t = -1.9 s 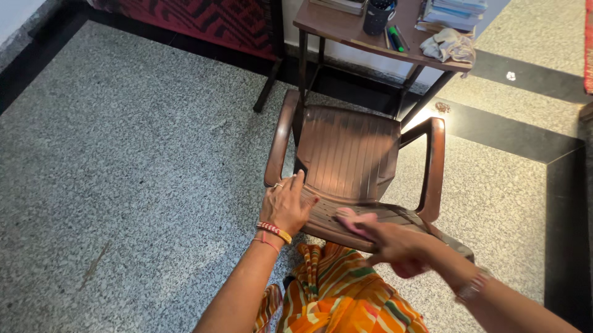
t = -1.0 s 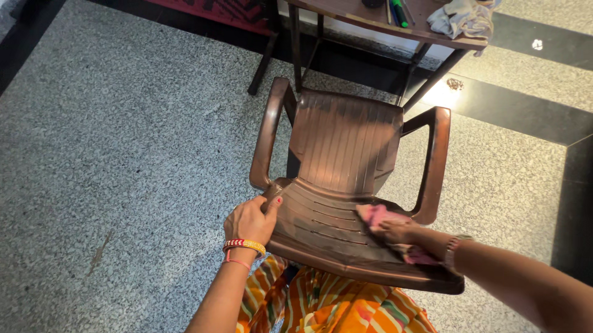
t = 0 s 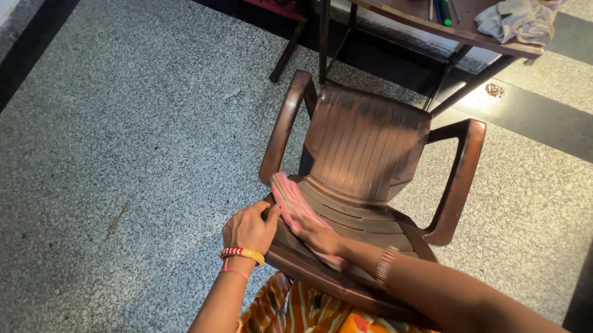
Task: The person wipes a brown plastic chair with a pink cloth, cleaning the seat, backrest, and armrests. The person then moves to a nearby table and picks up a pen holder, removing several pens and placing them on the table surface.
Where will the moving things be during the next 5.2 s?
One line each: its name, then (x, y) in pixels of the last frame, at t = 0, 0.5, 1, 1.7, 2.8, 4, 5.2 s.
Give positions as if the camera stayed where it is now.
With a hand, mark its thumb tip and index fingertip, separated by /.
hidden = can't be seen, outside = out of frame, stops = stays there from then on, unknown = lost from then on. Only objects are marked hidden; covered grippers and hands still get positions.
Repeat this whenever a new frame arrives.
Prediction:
pink cloth: (298, 211) (406, 223) (361, 215) (300, 183) (302, 261) (432, 290) (407, 227)
left hand: (280, 206)/(268, 208) (282, 206)/(269, 207) (275, 211)/(263, 211) (276, 211)/(260, 200) (211, 213)/(225, 192) (414, 257)/(391, 226) (447, 257)/(411, 231)
right hand: (299, 229)/(296, 215) (389, 235)/(404, 225) (337, 219)/(357, 213) (288, 191)/(292, 184) (248, 240)/(251, 232) (420, 302)/(430, 283) (426, 233)/(415, 226)

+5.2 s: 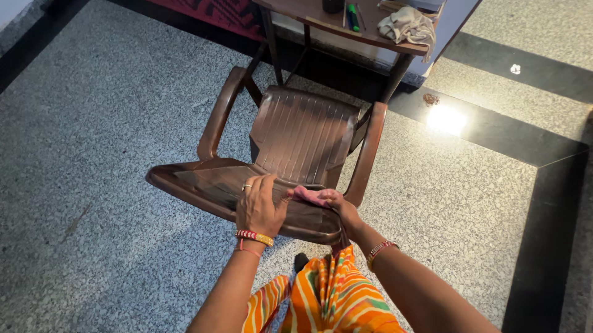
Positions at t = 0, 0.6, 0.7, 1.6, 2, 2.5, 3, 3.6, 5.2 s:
pink cloth: (312, 195) (318, 192) (321, 192) (342, 182) (341, 179) (374, 165) (341, 192) (341, 179) (369, 119)
left hand: (293, 188)/(274, 174) (296, 188)/(278, 184) (297, 188)/(279, 184) (320, 199)/(303, 204) (319, 196)/(305, 203) (321, 200)/(298, 200) (322, 202)/(291, 199) (315, 198)/(296, 203) (331, 185)/(314, 169)
right hand: (328, 200)/(321, 195) (331, 199)/(329, 197) (335, 199)/(334, 195) (343, 199)/(333, 183) (356, 212)/(344, 197) (381, 151)/(383, 148) (352, 205)/(344, 178) (344, 208)/(328, 180) (377, 134)/(359, 120)

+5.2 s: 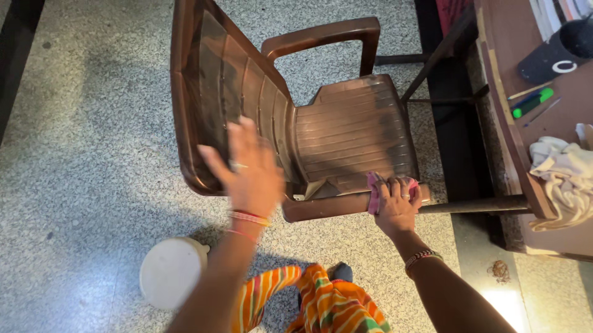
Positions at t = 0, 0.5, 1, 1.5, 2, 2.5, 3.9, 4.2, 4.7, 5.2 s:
pink cloth: (389, 190) (392, 188) (407, 188) (404, 184) (403, 182) (404, 174) (380, 205) (377, 218) (390, 199) (402, 178)
left hand: (242, 151)/(254, 127) (367, 184)/(345, 172) (365, 189)/(342, 185) (357, 186)/(342, 194) (359, 187)/(344, 195) (396, 177)/(382, 186) (416, 164)/(407, 168) (412, 164)/(406, 167) (418, 163)/(414, 166) (406, 170)/(406, 170)
right hand: (378, 209)/(380, 180) (378, 200)/(379, 176) (402, 208)/(403, 178) (396, 205)/(407, 181) (395, 200)/(404, 182) (412, 202)/(408, 181) (369, 201)/(368, 204) (377, 202)/(374, 207) (386, 197)/(384, 199) (404, 188)/(405, 183)

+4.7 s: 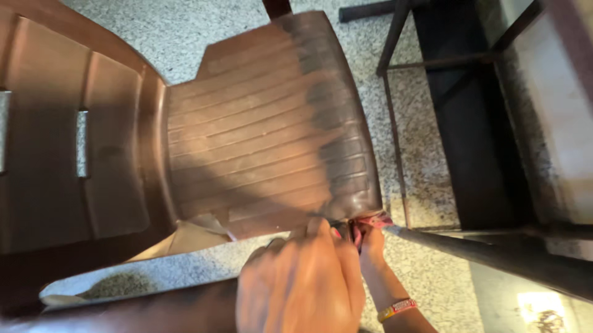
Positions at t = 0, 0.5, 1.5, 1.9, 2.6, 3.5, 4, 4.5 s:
pink cloth: (369, 227) (343, 228) (139, 303) (66, 299) (267, 284) (285, 257) outside (16, 229)
left hand: (332, 230)/(325, 238) (262, 281)/(275, 270) outside outside outside/(69, 331) (23, 262)/(20, 252) outside outside
right hand: (362, 223)/(359, 227) (349, 247)/(351, 237) (132, 332)/(124, 291) (31, 330)/(33, 299) (266, 297)/(273, 273) (284, 271)/(288, 254) outside (18, 243)/(28, 208)

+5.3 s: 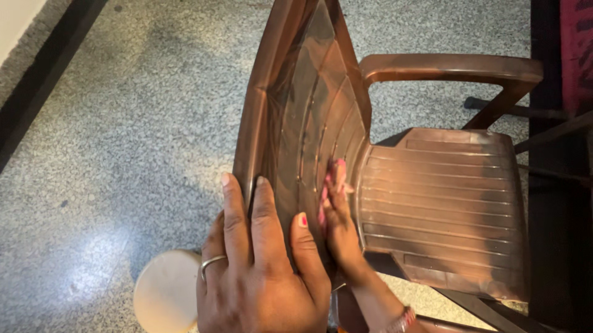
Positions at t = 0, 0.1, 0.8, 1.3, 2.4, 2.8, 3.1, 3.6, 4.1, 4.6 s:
pink cloth: (332, 187) (326, 188) (284, 158) (286, 113) outside (344, 79) (348, 66) (311, 55) (296, 237) (316, 119)
left hand: (297, 218)/(257, 185) (295, 221)/(256, 188) (312, 235)/(244, 198) (274, 123)/(228, 97) outside/(285, 1) (306, 21)/outside (308, 20)/outside (311, 8)/outside (314, 2)/outside outside
right hand: (327, 205)/(330, 180) (319, 212)/(320, 183) (269, 205)/(274, 154) (276, 165)/(276, 115) outside (353, 55)/(345, 58) (352, 64)/(354, 58) (296, 77)/(306, 40) (290, 257)/(290, 240) (304, 136)/(316, 103)

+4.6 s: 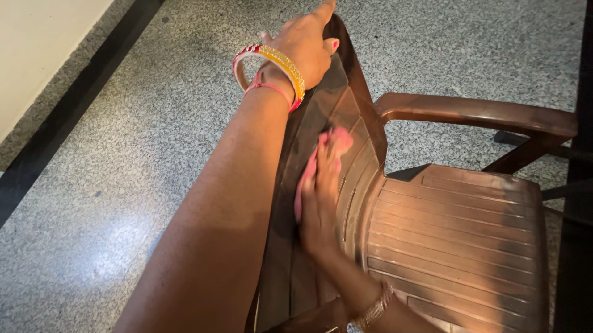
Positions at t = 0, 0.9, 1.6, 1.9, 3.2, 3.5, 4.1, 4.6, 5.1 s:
pink cloth: (322, 162) (344, 178) (347, 225) (353, 166) (357, 248) (360, 261) (324, 276) (258, 317) (263, 309)
left hand: (332, 45)/outside (340, 72)/(331, 6) (350, 112)/(363, 69) (354, 129)/(357, 87) (368, 112)/(362, 64) (379, 64)/(373, 20) (317, 198)/(258, 100) (278, 239)/(257, 171) (247, 209)/(284, 192)
right hand: (309, 180)/(325, 145) (335, 181)/(350, 168) (338, 223)/(351, 216) (346, 165)/(364, 154) (347, 247)/(359, 243) (353, 259)/(375, 251) (316, 301)/(327, 269) outside/(275, 296) outside/(286, 301)

